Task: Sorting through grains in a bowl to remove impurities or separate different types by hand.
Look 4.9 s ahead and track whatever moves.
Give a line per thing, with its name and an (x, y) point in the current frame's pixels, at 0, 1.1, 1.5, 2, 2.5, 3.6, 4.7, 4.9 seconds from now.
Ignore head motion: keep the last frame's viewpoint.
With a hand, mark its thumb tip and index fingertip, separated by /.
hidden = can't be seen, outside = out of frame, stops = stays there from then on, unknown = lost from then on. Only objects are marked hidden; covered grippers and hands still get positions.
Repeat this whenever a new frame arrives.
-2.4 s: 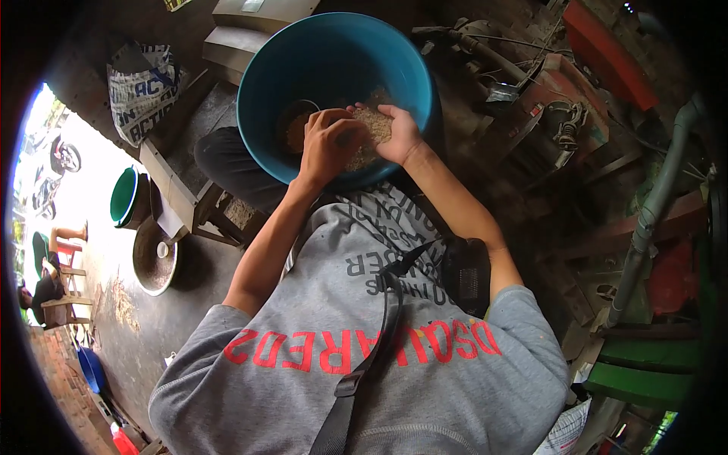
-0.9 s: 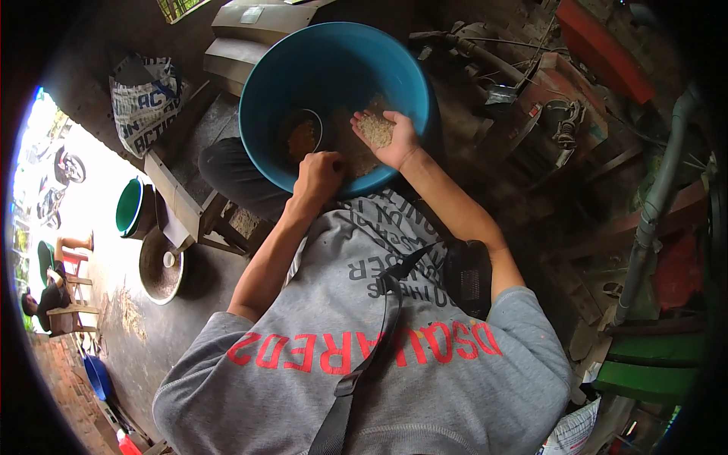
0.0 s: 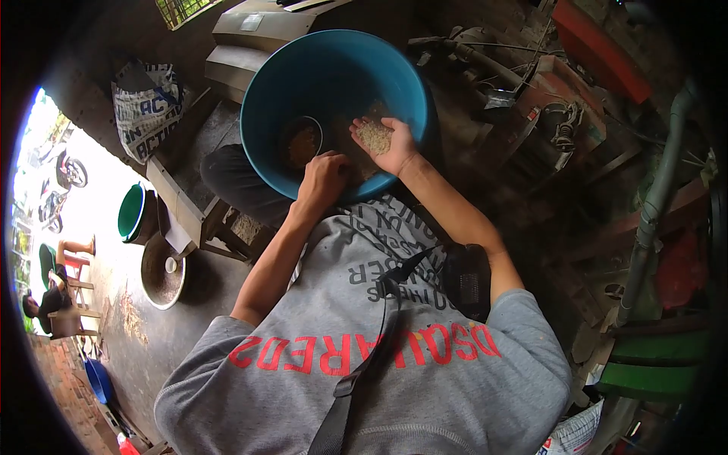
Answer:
left hand: (346, 170)/(349, 166) (346, 165)/(352, 158) (348, 164)/(351, 156) (339, 147)/(338, 143) (346, 149)/(346, 132) (358, 143)/(357, 135) (335, 134)/(335, 118) (366, 150)/(367, 135)
right hand: (383, 119)/(364, 116) (382, 120)/(362, 118) (382, 119)/(364, 118) (379, 121)/(361, 119) (373, 122)/(350, 124) (371, 124)/(352, 126) stops

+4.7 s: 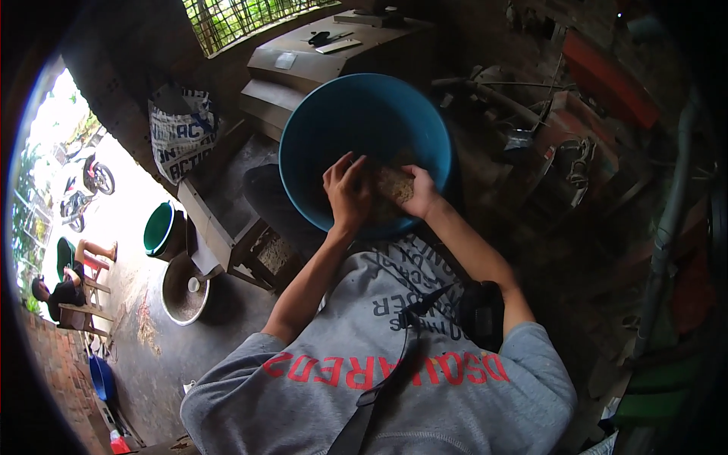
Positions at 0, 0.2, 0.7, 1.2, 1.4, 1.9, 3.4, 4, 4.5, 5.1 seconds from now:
handful of pale grains: (395, 185) (405, 187) (401, 182) (401, 185) (403, 185) (398, 183) (406, 178) (400, 184) (407, 177) (404, 187)
left hand: (365, 176)/(365, 160) (394, 192)/(395, 178) (395, 195)/(397, 184) (394, 194)/(398, 183) (395, 195)/(398, 184) (398, 194)/(399, 183) (415, 200)/(418, 192) (376, 172)/(372, 161) (403, 195)/(408, 181) (392, 187)/(395, 178)

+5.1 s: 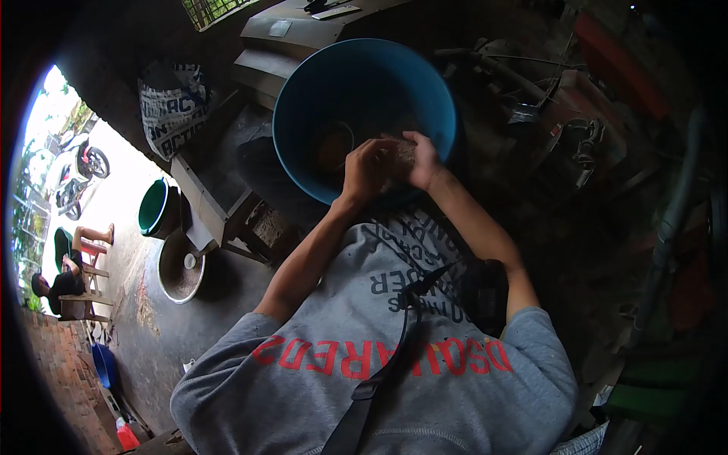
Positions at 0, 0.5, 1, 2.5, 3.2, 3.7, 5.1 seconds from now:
left hand: (390, 156)/(394, 147) (388, 159)/(396, 146) (390, 156)/(395, 144) (384, 157)/(385, 143) (352, 140)/(348, 126) (360, 147)/(362, 131) (385, 154)/(390, 143)

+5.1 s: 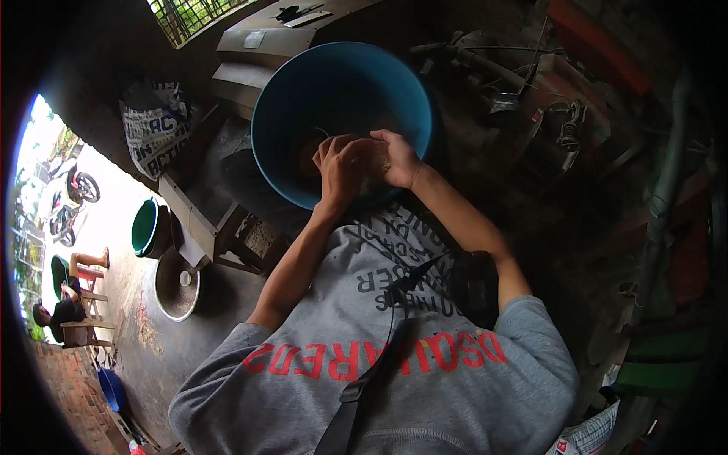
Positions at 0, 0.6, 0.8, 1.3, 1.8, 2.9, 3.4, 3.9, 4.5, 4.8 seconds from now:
left hand: (366, 154)/(369, 143) (334, 144)/(331, 131) (348, 148)/(347, 133) (372, 159)/(372, 148) (365, 155)/(362, 146) (378, 166)/(381, 159) (383, 166)/(381, 157) (371, 157)/(368, 150) (329, 142)/(326, 128) (363, 153)/(363, 142)
right hand: (374, 132)/(359, 140) (376, 132)/(352, 138) (377, 131)/(355, 138) (375, 132)/(358, 139) (375, 132)/(351, 140) (383, 134)/(358, 140) (381, 130)/(357, 140) (378, 131)/(352, 138) (374, 147)/(352, 134) (372, 145)/(353, 135)

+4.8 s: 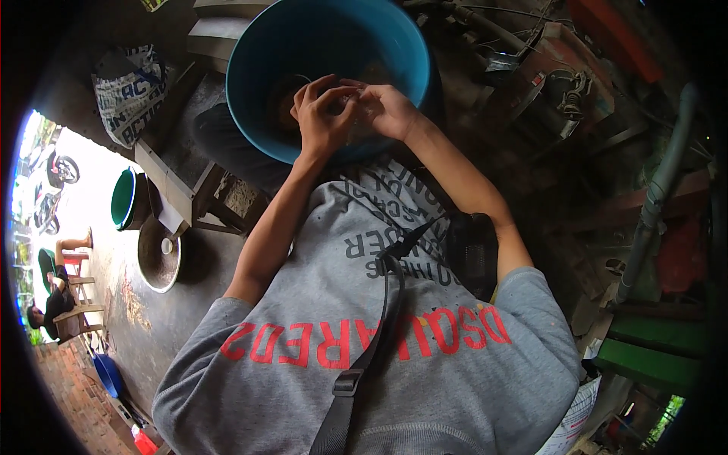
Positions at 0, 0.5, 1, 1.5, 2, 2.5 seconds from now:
left hand: (351, 103)/(351, 91) (349, 97)/(348, 88) (345, 93)/(344, 84) (279, 92)/(267, 86) (287, 89)/(286, 79) (291, 90)/(293, 80)
right hand: (361, 95)/(340, 84) (360, 89)/(340, 81) (370, 81)/(346, 81) (395, 68)/(371, 68) (333, 116)/(338, 106) (334, 111)/(334, 108)

